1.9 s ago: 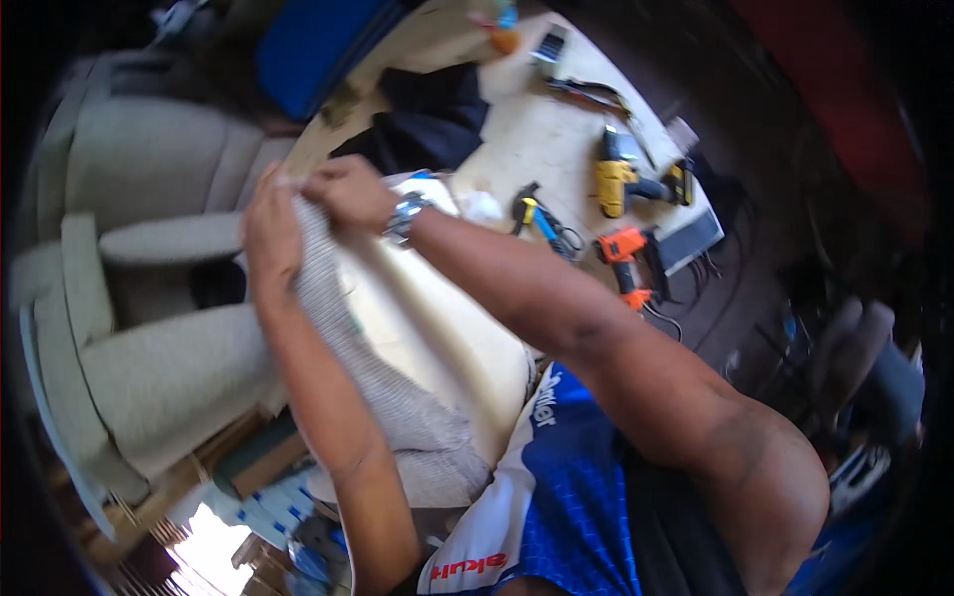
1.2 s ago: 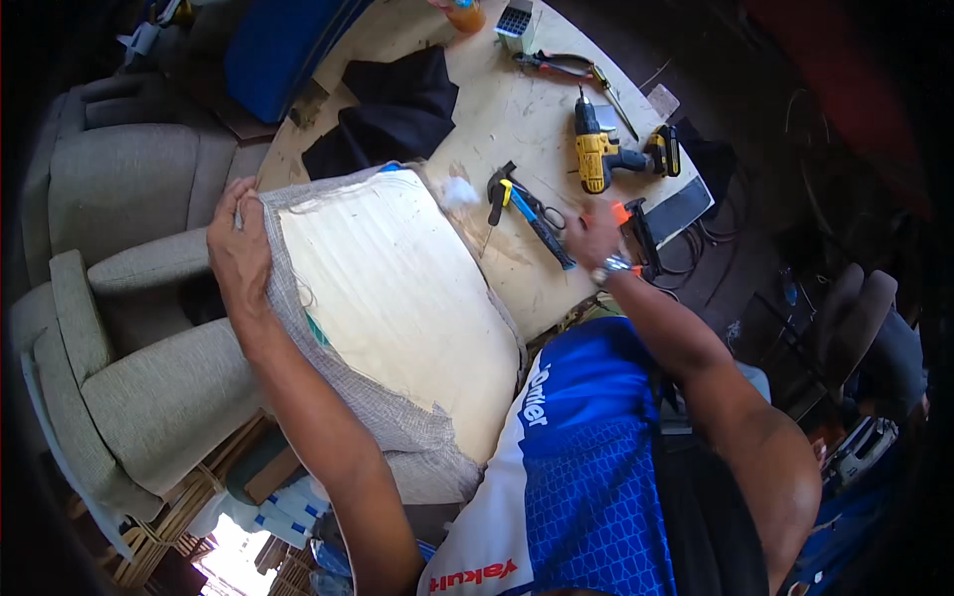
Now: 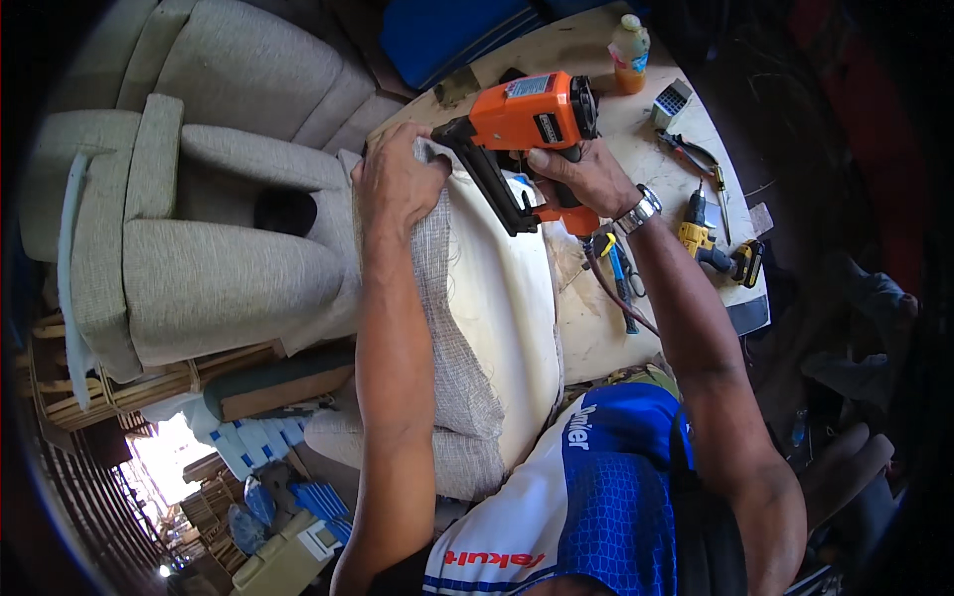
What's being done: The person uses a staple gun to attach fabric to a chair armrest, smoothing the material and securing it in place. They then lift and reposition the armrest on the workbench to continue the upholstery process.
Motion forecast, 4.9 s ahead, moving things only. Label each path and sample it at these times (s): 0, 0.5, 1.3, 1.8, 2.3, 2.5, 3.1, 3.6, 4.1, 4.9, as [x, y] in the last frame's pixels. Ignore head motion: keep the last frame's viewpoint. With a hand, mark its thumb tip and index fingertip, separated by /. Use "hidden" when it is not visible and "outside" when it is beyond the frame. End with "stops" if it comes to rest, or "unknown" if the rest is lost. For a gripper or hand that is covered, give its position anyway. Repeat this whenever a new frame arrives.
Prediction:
grey fabric-covered chair armrest piece: [470, 305] [475, 314] [478, 309] [468, 294] [458, 328] [458, 328] [458, 328] [496, 293] [469, 302] [518, 292]
orange pneumatic staple gun: [525, 134] [485, 151] [515, 159] [669, 315] [668, 318] [660, 318] [610, 356] [525, 411] stops
left hand: [442, 158]/[423, 132] [451, 154]/[429, 132] [459, 163]/[426, 132] [419, 129]/[411, 129] outside outside [273, 566]/[265, 584] [357, 201]/[392, 148] [344, 224]/[382, 165] [384, 185]/[391, 181]
right hand: [526, 157]/[535, 169] [515, 156]/[527, 160] [517, 167]/[531, 176] [655, 340]/[664, 299] [664, 328]/[668, 299] [664, 315]/[668, 300] [565, 288]/[546, 282] [493, 213]/[519, 192] [476, 226]/[477, 182] [491, 145]/[534, 159]

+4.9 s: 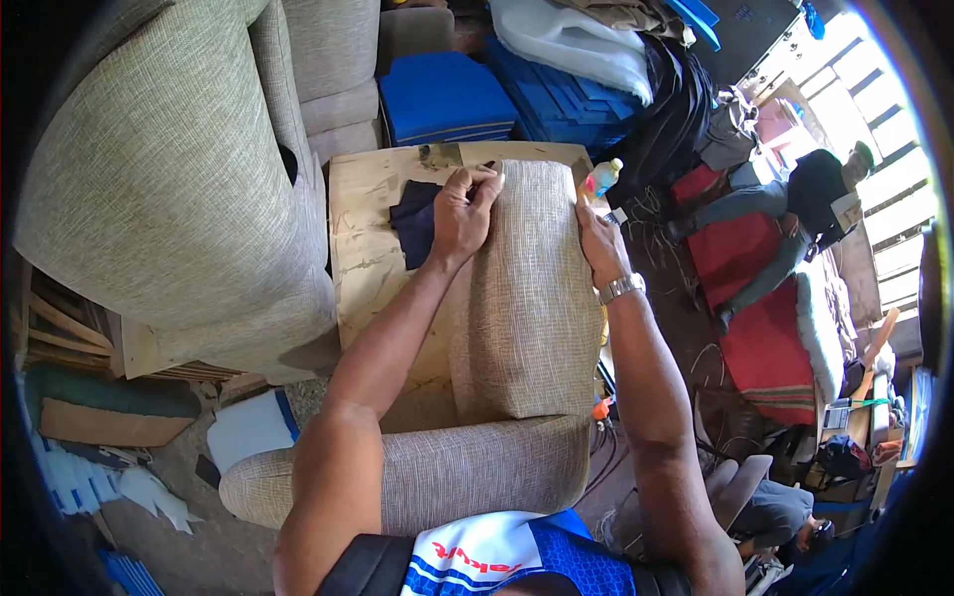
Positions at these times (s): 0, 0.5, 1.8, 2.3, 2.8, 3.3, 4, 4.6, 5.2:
grey fabric-covered chair armrest piece: [529, 320] [528, 319] [514, 317] [507, 323] [503, 321] [512, 320] [508, 323] stops
left hand: [493, 182]/[493, 183] [505, 212]/[492, 170] [555, 231]/[557, 183] [559, 226]/[559, 182] [558, 236]/[558, 185] stops
right hand: [582, 196]/[573, 221] [579, 190]/[567, 219] [568, 187]/[553, 196] [547, 183]/[542, 192] [540, 197]/[542, 192] [533, 196]/[537, 189] stops

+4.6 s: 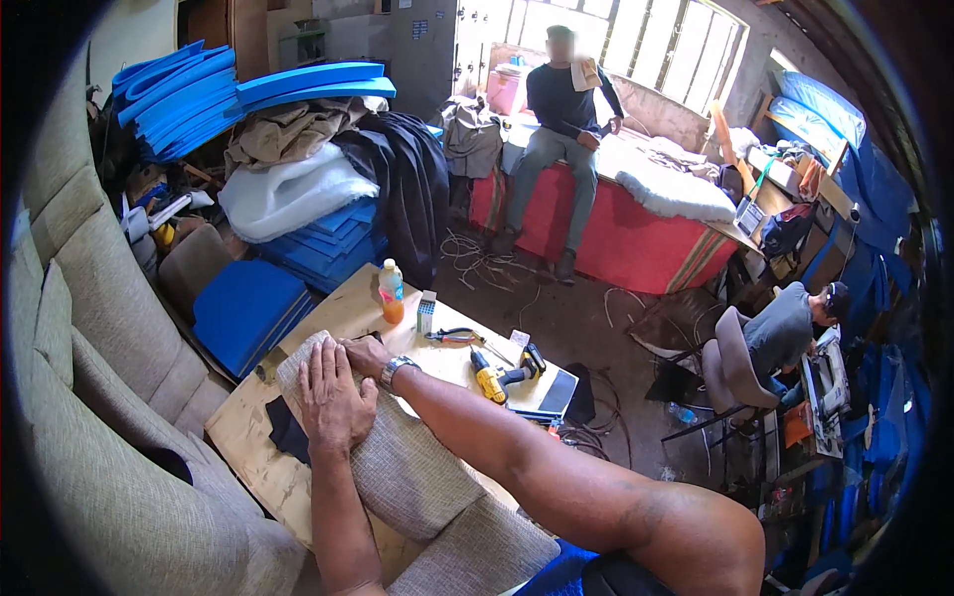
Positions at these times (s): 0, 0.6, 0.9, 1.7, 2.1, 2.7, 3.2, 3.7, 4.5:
grey fabric-covered chair armrest piece: [405, 465] [404, 465] [403, 465] [405, 462] [400, 465] [402, 450] [403, 457] [376, 483] [406, 464]
right hand: [335, 359]/[331, 347] [338, 360]/[334, 346] [337, 361]/[331, 351] [344, 346]/[338, 327] [340, 357]/[334, 349] [350, 330]/[349, 331] [348, 341]/[341, 335] [328, 344]/[328, 369] [372, 393]/[370, 400]

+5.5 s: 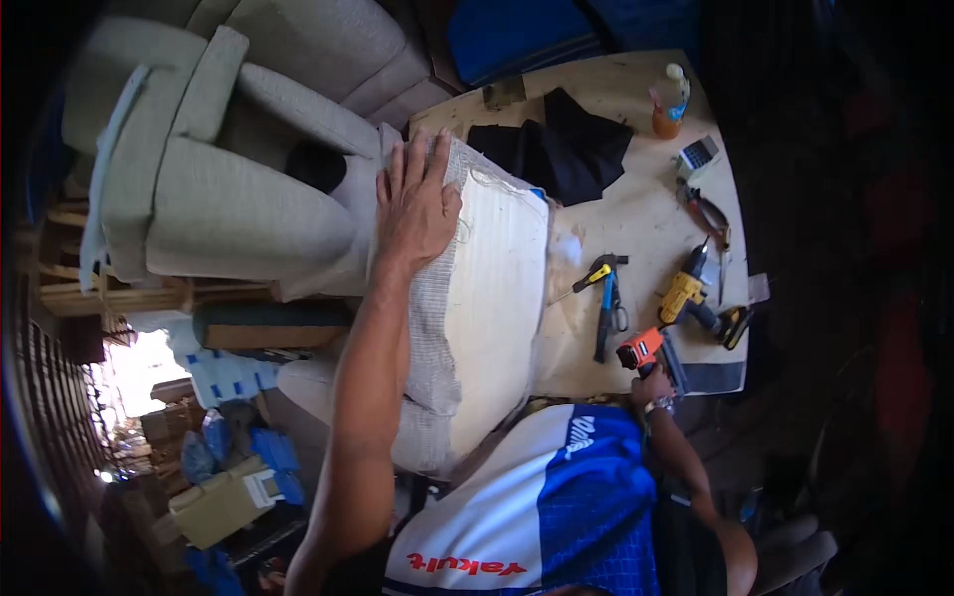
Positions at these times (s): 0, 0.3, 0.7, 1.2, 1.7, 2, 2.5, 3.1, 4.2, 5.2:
grey fabric-covered chair armrest piece: [462, 291] [463, 296] [461, 303] [460, 306] [464, 308] [468, 310] [474, 306] [436, 302] [446, 286] [452, 280]
orange pneumatic staple gun: [648, 353] [632, 251] [533, 170] [530, 190] [530, 211] [570, 240] [653, 370] [632, 378] [552, 352] [552, 352]
left hand: [450, 190]/[442, 137] [456, 189]/[445, 130] [456, 194]/[443, 130] [463, 197]/[443, 126] [471, 223]/[442, 128] [473, 214]/[439, 121] [450, 175]/[447, 121] [389, 226]/[385, 199] [385, 201]/[427, 197] [373, 220]/[408, 180]
right hand: [637, 378]/[656, 362] [619, 280]/[624, 268] [529, 189]/[540, 190] [529, 210]/[536, 205] [524, 222]/[542, 231] [558, 249]/[562, 237] [635, 393]/[659, 358] [626, 300]/[638, 280] [473, 269]/[499, 264] [482, 276]/[497, 271]

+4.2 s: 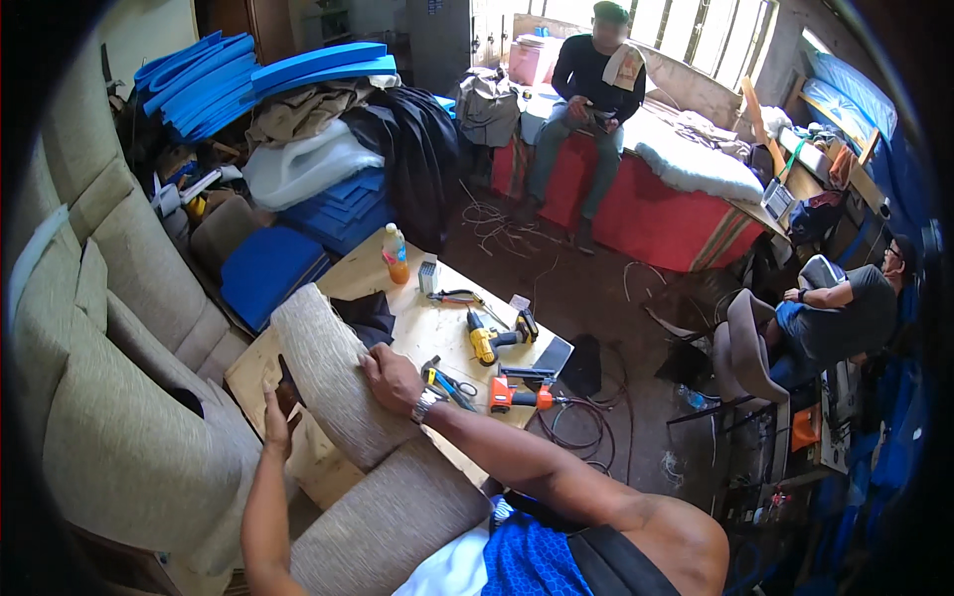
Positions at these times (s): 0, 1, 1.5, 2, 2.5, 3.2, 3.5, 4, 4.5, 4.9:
grey fabric-covered chair armrest piece: [350, 395] [350, 393] [372, 391] [356, 398] stops
left hand: [265, 384]/[288, 383] [271, 380]/[280, 352] [321, 394]/[341, 387] [307, 373]/[285, 344] [291, 297]/[291, 288] [349, 372]/[323, 344] [351, 381]/[327, 346] [353, 385]/[311, 352] stops
right hand: [362, 356]/[373, 356] [370, 360]/[374, 363] [357, 323]/[374, 333] [366, 324]/[368, 337] [355, 332]/[356, 353] [365, 386]/[373, 403] stops

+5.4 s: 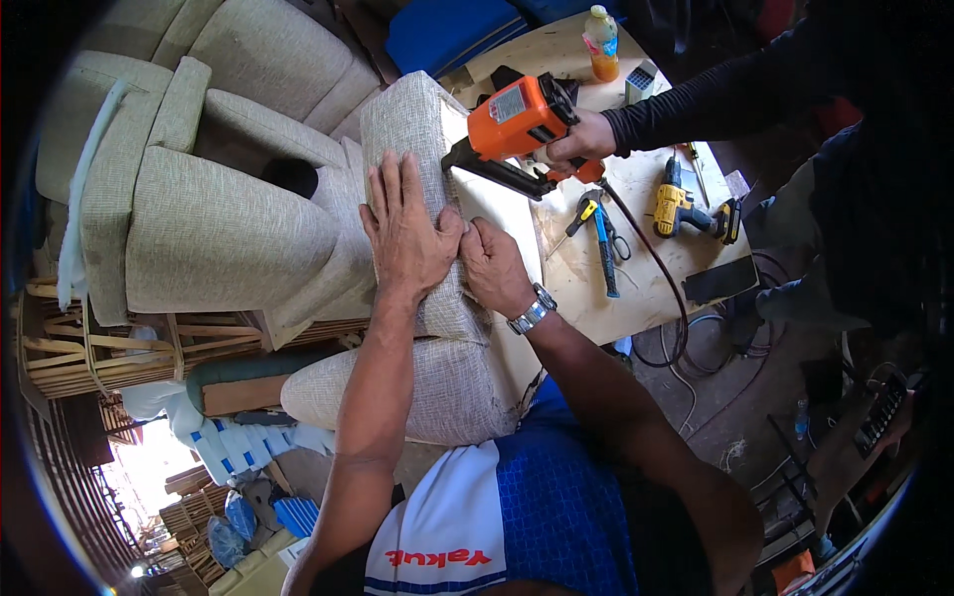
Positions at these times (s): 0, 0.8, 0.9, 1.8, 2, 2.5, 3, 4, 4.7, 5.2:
grey fabric-covered chair armrest piece: [450, 238] [450, 236] [449, 237] [469, 224] [455, 231] [477, 221] [459, 232] [450, 238] stops
right hand: [465, 226]/[470, 246] [470, 224]/[469, 238] [475, 222]/[473, 237] [493, 207]/[494, 231] [483, 208]/[492, 209] [510, 162]/[514, 183] [504, 180]/[497, 204] [465, 238]/[469, 261] [469, 239]/[466, 256] [472, 242]/[471, 252]

